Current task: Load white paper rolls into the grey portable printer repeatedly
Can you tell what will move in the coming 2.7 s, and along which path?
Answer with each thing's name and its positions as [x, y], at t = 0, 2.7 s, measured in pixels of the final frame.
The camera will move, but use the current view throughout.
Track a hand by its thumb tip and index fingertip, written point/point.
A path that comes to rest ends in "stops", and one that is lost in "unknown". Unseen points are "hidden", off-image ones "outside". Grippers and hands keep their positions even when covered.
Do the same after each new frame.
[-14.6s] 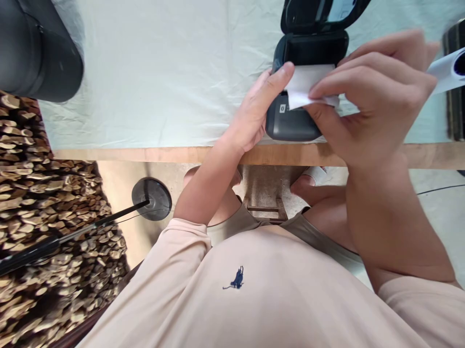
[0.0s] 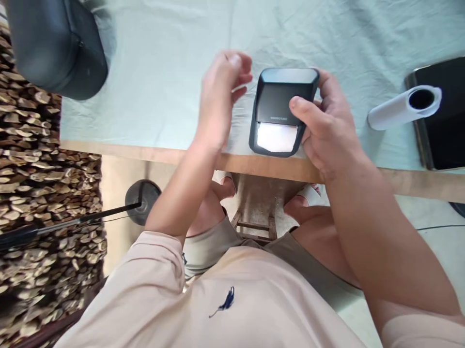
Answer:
grey portable printer: [282, 108] [292, 107]
left hand: [240, 66]/[255, 69] [248, 100]/[271, 95]

